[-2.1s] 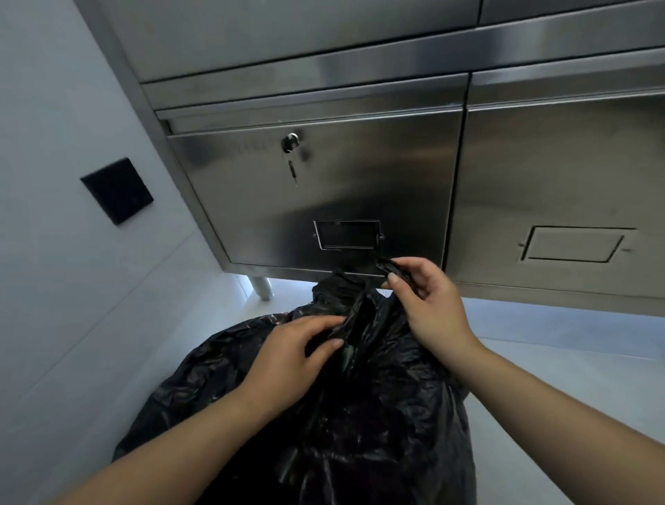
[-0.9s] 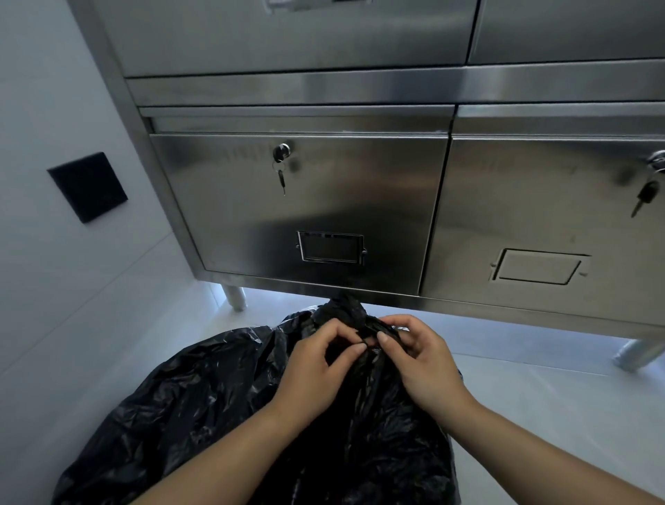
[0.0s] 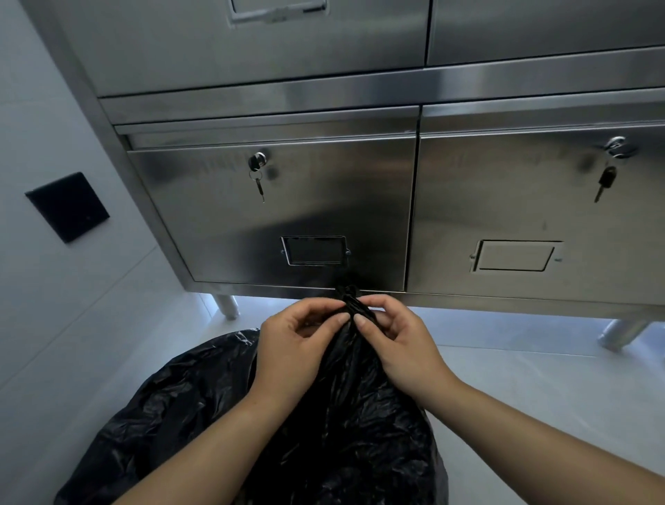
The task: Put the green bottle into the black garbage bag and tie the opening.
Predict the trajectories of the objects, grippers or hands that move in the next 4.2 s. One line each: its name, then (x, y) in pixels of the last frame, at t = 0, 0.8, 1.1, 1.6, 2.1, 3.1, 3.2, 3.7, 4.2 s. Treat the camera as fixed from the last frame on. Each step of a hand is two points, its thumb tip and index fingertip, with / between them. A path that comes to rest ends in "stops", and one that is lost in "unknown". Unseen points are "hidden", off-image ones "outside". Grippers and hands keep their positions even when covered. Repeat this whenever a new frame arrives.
black garbage bag: (327, 422) (320, 416) (336, 411) (336, 410) (334, 425) (322, 423) (323, 424) (325, 421) (321, 409)
left hand: (346, 316)/(347, 306) (356, 344)/(350, 320) (369, 330)/(367, 305) (349, 311)/(347, 278) (364, 322)/(358, 297) (326, 317)/(325, 307) (330, 318)/(328, 307) (343, 316)/(338, 301) (323, 293)/(318, 277)
right hand: (353, 318)/(350, 305) (364, 294)/(369, 280) (388, 290)/(393, 277) (383, 303)/(385, 291) (359, 331)/(356, 322) (339, 354)/(343, 309) (334, 360)/(338, 314) (339, 360)/(341, 323) (343, 340)/(337, 302)

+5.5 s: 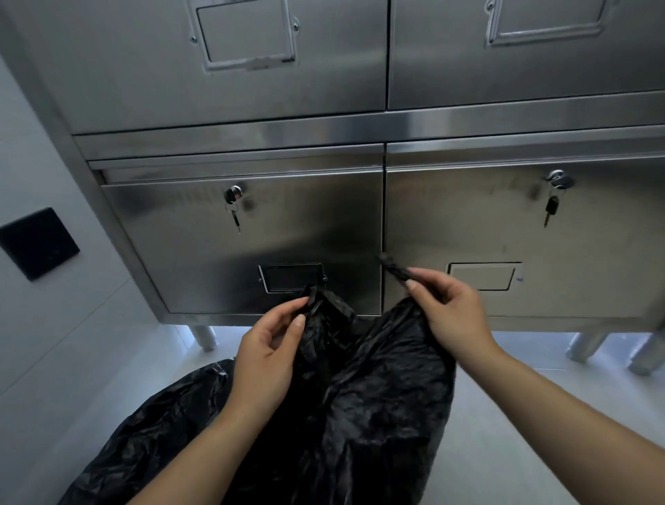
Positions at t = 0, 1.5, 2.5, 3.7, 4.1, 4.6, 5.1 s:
black garbage bag: (332, 411) (306, 444) (313, 447) (308, 448) stops
left hand: (303, 316)/(313, 298) (318, 329)/(319, 306) (325, 338)/(330, 336) (310, 332)/(323, 322) (326, 341)/(323, 323) (322, 342)/(325, 319) (321, 340)/(325, 330)
right hand: (405, 282)/(404, 269) (335, 344)/(326, 325) (357, 313)/(361, 320) (325, 357)/(322, 318) (330, 352)/(322, 320) (335, 338)/(331, 307) (334, 338)/(328, 310)

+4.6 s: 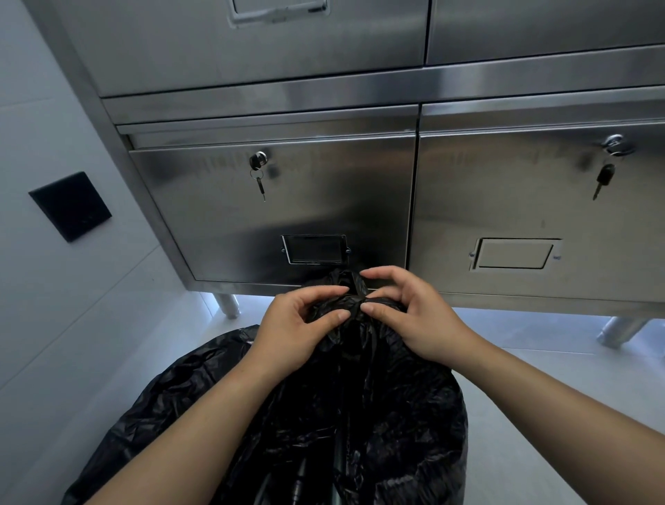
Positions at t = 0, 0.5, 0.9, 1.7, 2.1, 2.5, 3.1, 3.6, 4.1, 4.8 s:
black garbage bag: (330, 406) (330, 406) (332, 409) (327, 411) (325, 405) (325, 407) (328, 411) (319, 409) (322, 410) (323, 417)
left hand: (348, 310)/(352, 287) (347, 308)/(352, 298) (356, 316)/(361, 301) (342, 307)/(348, 295) (347, 311)/(353, 293) (355, 315)/(351, 297) (351, 323)/(355, 309) (320, 308)/(332, 302) (322, 313)/(335, 307) (326, 345)/(329, 333)
right hand: (361, 306)/(359, 276) (360, 306)/(354, 279) (366, 305)/(362, 276) (350, 336)/(344, 310) (356, 316)/(354, 309) (368, 299)/(368, 299) (379, 301)/(379, 307) (394, 295)/(395, 301) (361, 322)/(379, 314) (396, 326)/(402, 326)

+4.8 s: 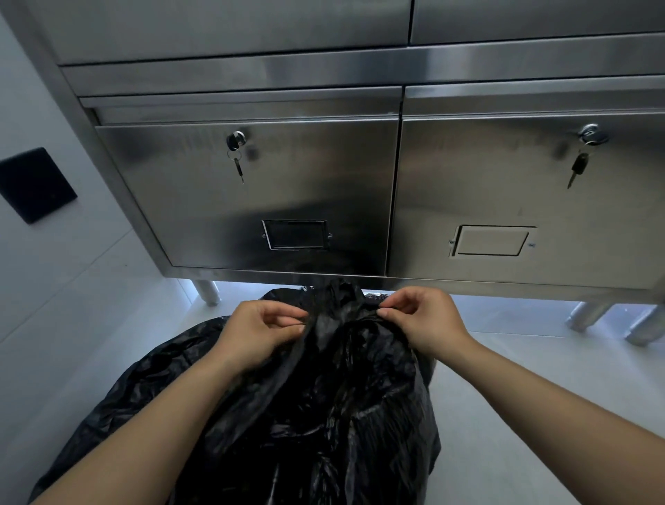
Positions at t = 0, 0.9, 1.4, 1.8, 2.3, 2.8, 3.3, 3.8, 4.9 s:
left hand: (305, 330)/(308, 318) (352, 329)/(358, 309) (341, 321)/(342, 309) (344, 333)/(343, 317) (348, 328)/(342, 313) (348, 329)/(343, 316) (327, 316)/(328, 311) (306, 301)/(308, 302) (343, 330)/(340, 322)
right hand: (375, 311)/(381, 311) (355, 317)/(359, 307) (350, 332)/(366, 322) (373, 327)/(376, 315) (377, 314)/(385, 313) (361, 319)/(376, 316) (390, 306)/(398, 309) (424, 298)/(431, 301) (412, 327)/(421, 320)

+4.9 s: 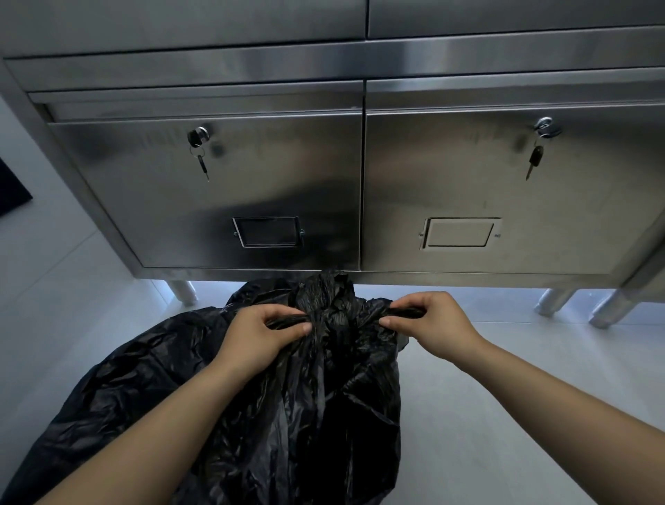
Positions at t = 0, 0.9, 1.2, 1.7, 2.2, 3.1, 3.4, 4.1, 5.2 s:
black garbage bag: (272, 396) (272, 397) (268, 394) (273, 393) (274, 380) (262, 407) (248, 401) (262, 395) (273, 383)
left hand: (311, 325)/(307, 318) (262, 302)/(268, 309) (268, 302)/(265, 306) (285, 310)/(275, 311) (284, 284)/(289, 286) (262, 307)/(264, 298) (240, 304)/(241, 297) (277, 297)/(267, 275) (313, 282)/(309, 274)
right hand: (378, 320)/(386, 313) (397, 316)/(402, 319) (383, 322)/(386, 320) (373, 313)/(377, 310) (362, 297)/(371, 292) (372, 312)/(380, 307) (397, 308)/(407, 304) (334, 303)/(339, 287) (324, 282)/(326, 283)

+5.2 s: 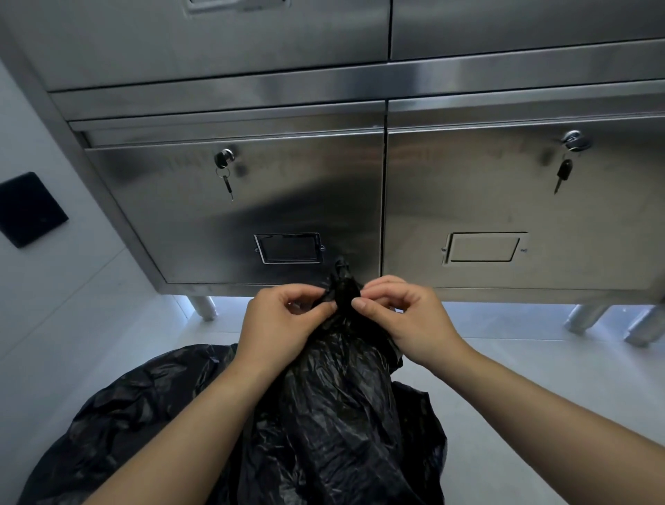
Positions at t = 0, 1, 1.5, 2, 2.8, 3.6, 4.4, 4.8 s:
black garbage bag: (301, 406) (299, 416) (302, 417) (279, 432) (255, 428) (258, 422) (255, 437) (243, 451)
left hand: (339, 301)/(335, 293) (339, 319)/(340, 318) (335, 325)/(336, 315) (308, 344)/(311, 337) (290, 356)/(290, 350) (290, 340)/(293, 336) (304, 356)/(304, 332) (289, 363)/(279, 337)
right hand: (352, 302)/(354, 303) (347, 337)/(339, 307) (348, 336)/(341, 303) (323, 377)/(311, 338) (325, 342)/(315, 326) (309, 370)/(303, 334) (304, 372)/(307, 306) (298, 376)/(287, 339)

